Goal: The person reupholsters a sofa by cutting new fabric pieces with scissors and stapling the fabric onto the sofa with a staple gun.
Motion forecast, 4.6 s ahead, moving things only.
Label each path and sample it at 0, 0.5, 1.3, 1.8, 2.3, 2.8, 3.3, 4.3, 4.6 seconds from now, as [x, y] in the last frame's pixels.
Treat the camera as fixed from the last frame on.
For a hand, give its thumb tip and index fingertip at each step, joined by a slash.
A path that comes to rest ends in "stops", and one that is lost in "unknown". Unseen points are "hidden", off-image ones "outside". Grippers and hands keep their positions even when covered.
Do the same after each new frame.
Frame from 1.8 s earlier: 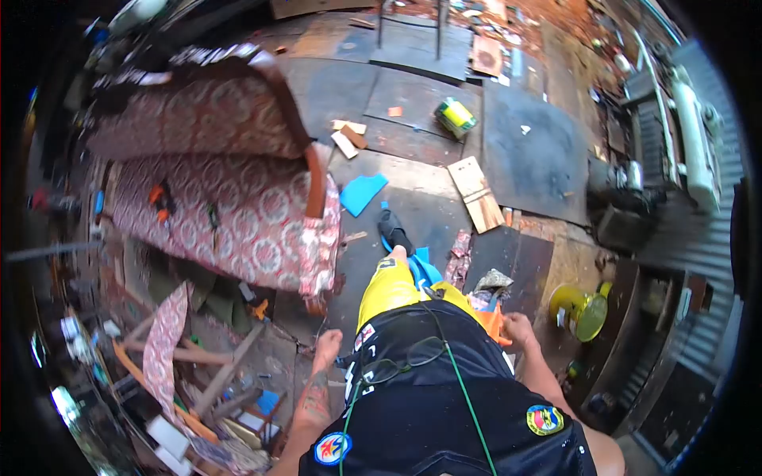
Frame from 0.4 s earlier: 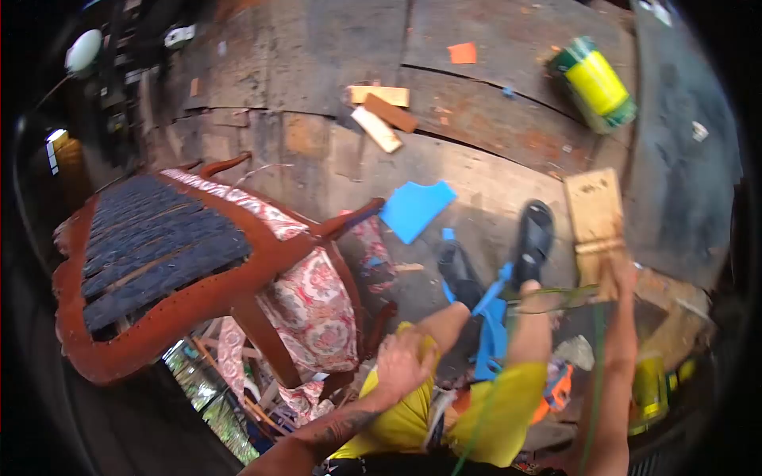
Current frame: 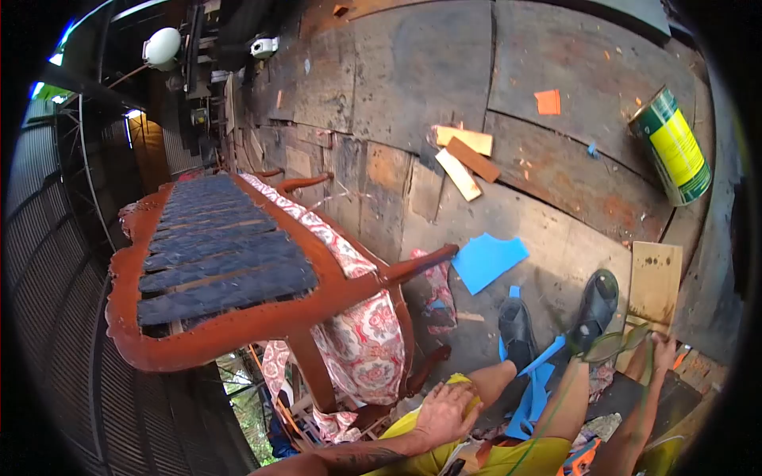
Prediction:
wooden board: [651, 307] [586, 209] [539, 167] stops
green and yellow tin can: [673, 148] [673, 148] [665, 151] [647, 182] [653, 168] [621, 138] [624, 192] [680, 244] [680, 244]
left hand: [478, 405]/[473, 392] [477, 405]/[468, 394] [473, 403]/[467, 392] [460, 370]/[463, 362] [460, 380]/[462, 373] [458, 388]/[456, 381] [465, 385]/[465, 382] [446, 443]/[445, 435] [431, 459]/[431, 448]
right hand: [655, 334]/[665, 332] [614, 257]/[621, 258] [657, 129]/[665, 104] [655, 199]/[666, 194] [670, 214]/[673, 205] [598, 152]/[598, 147] [634, 252]/[634, 248] outside/[537, 473] outside

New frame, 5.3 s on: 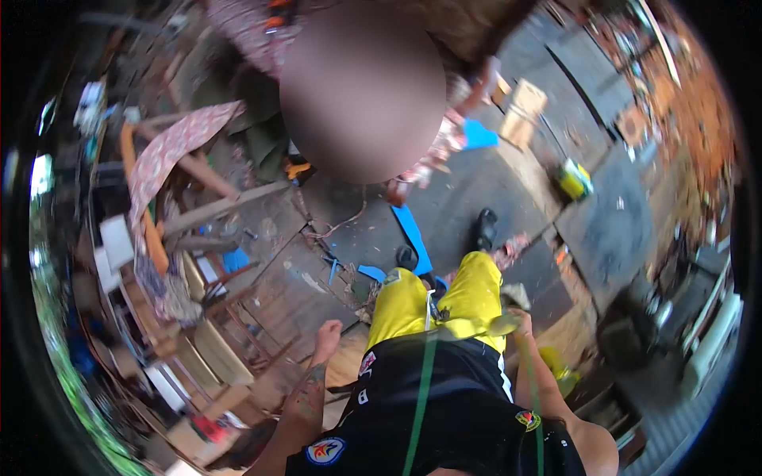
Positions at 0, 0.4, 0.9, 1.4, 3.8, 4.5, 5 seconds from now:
large green fabric piece: [256, 125] [256, 125] [256, 125] [256, 125] [303, 320] [336, 398] [270, 395]
left hand: [338, 322]/[339, 322] [347, 366]/[349, 368] [282, 300]/[287, 304] [251, 182]/[248, 178] [297, 411]/[301, 411] [240, 387]/[246, 389] [146, 402]/[152, 405]
right hand: [517, 305]/[512, 302] [470, 239]/[479, 246] [358, 191]/[366, 196] [385, 192]/[391, 201] [290, 207]/[295, 201] [317, 143]/[322, 140] [290, 101]/[296, 98]

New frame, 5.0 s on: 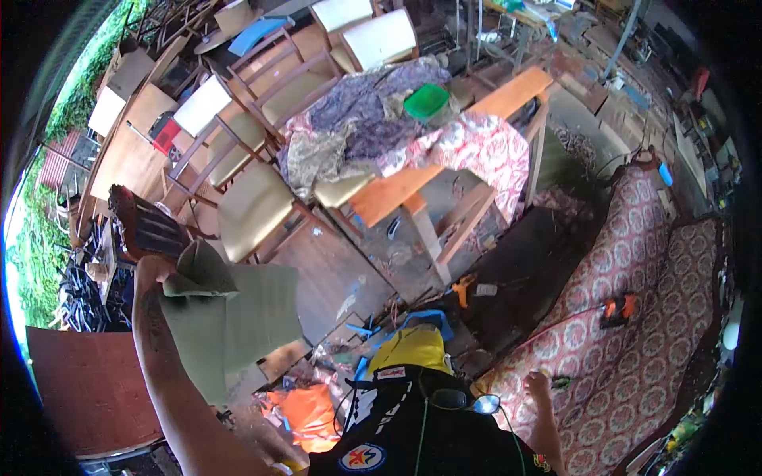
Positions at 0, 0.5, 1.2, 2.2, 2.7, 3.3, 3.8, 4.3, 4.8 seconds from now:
large green fabric piece: [226, 315] [241, 138] [346, 97] stops
left hand: [154, 194]/[155, 195] outside/[189, 26] [458, 134]/[442, 104] [520, 106]/[504, 92] [506, 108]/[491, 94] [513, 110]/[496, 99] [516, 111]/[496, 94] [512, 115]/[491, 98] [559, 146]/[552, 145]
right hand: [526, 376]/[527, 375] [535, 403]/[533, 406] [514, 397]/[514, 397] [607, 270]/[604, 267] [591, 272]/[587, 276] [604, 262]/[603, 263] [609, 221]/[608, 226] [615, 114]/[610, 116] [561, 13]/[561, 17]

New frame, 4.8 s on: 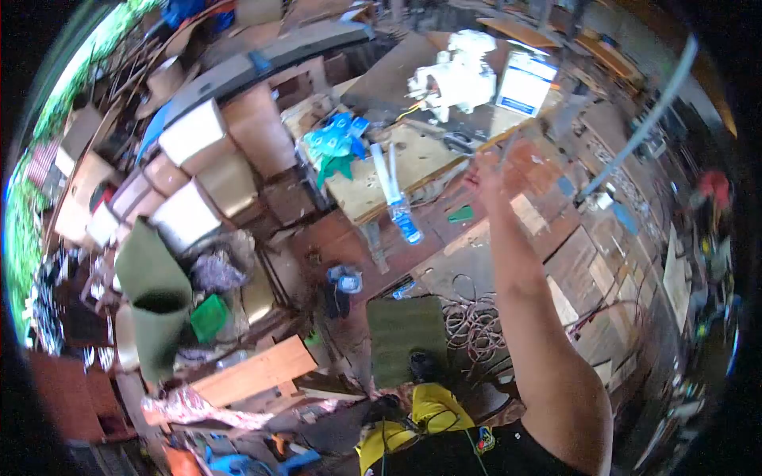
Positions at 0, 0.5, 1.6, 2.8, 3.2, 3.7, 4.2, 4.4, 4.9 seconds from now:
large metal scissors: [450, 140] [450, 140] outside [244, 391] [247, 398] [234, 340] [156, 263] [177, 241] [164, 315]
long floral fabric strip: [220, 413] [220, 413] [220, 413] [211, 405] [162, 397] [232, 432] [172, 412] [148, 399] [165, 391]
left hand: [306, 433]/[301, 427] outside/[345, 471] outside [162, 398]/[160, 389] [95, 382]/[97, 379] [177, 428]/[158, 407] [162, 411]/[164, 408] [129, 415]/[130, 407] [142, 412]/[143, 409]
right hand: [476, 152]/[475, 159] [497, 188]/[491, 180] outside [212, 416]/[227, 407] [226, 413]/[233, 397] [178, 405]/[181, 387] [99, 409]/[90, 387] [104, 383]/[100, 367] [127, 378]/[129, 363]

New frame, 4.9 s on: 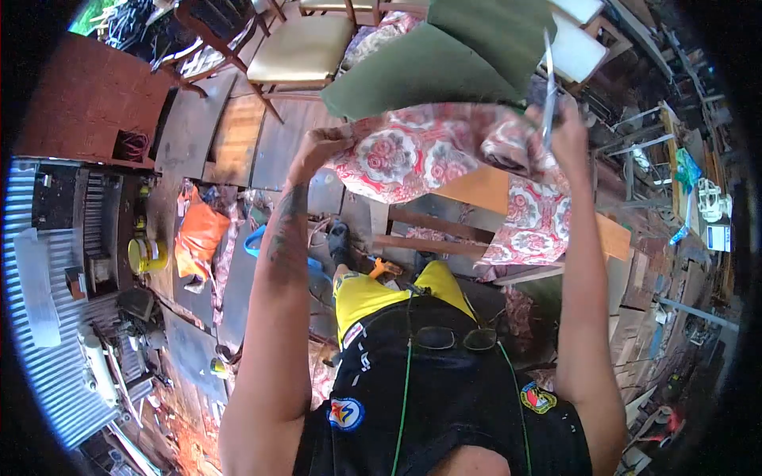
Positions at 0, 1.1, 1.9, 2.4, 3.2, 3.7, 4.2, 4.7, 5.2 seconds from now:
large metal scissors: [549, 95] [430, 244] [428, 233] [425, 231] [418, 219] [408, 207] [404, 201] [398, 202] [390, 196]
long floral fabric strip: [476, 155] [433, 158] [429, 156] [424, 155] [420, 154] [419, 154] [418, 152] stops
left hand: [349, 143]/[348, 140] [305, 221]/[309, 219] [307, 218]/[309, 216] [306, 217]/[307, 215] [303, 218]/[306, 216] [300, 219]/[304, 218] [302, 223]/[306, 223] [299, 225]/[303, 225] [296, 228]/[300, 227]
right hand: [535, 110]/[551, 102] [423, 264]/[428, 260] [417, 249]/[427, 249] [415, 240]/[419, 238] [412, 239]/[421, 237] [398, 218]/[408, 224] [391, 209]/[402, 216] [385, 214]/[396, 216] [379, 205]/[391, 209]

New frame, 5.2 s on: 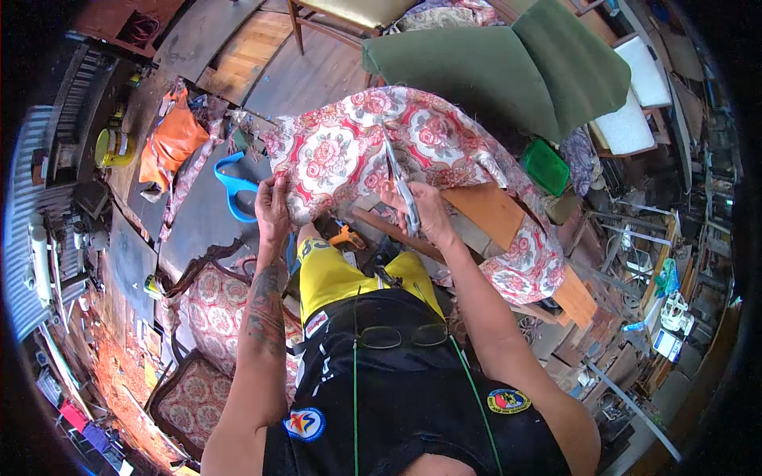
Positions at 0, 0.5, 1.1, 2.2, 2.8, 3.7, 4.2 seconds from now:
large metal scissors: [401, 188] [391, 171] [387, 159] [373, 134] [361, 141] [436, 373] [491, 407]
long floral fabric strip: [431, 140] [432, 139] [437, 137] [440, 137] [455, 186] stops
small floral fabric piece: hidden hidden hidden hidden [297, 173] [517, 279] [537, 314]
left hand: [280, 180]/[284, 179] [273, 179]/[279, 179] [274, 179]/[279, 180] [260, 181]/[267, 180] [246, 200]/[250, 196] [533, 253]/[533, 244] [561, 293]/[564, 287]
right hand: [386, 195]/[396, 201] [373, 172]/[388, 188] [368, 161]/[383, 177] [354, 138]/[372, 154] [347, 147]/[358, 139] [437, 367]/[434, 372] [490, 409]/[487, 405]

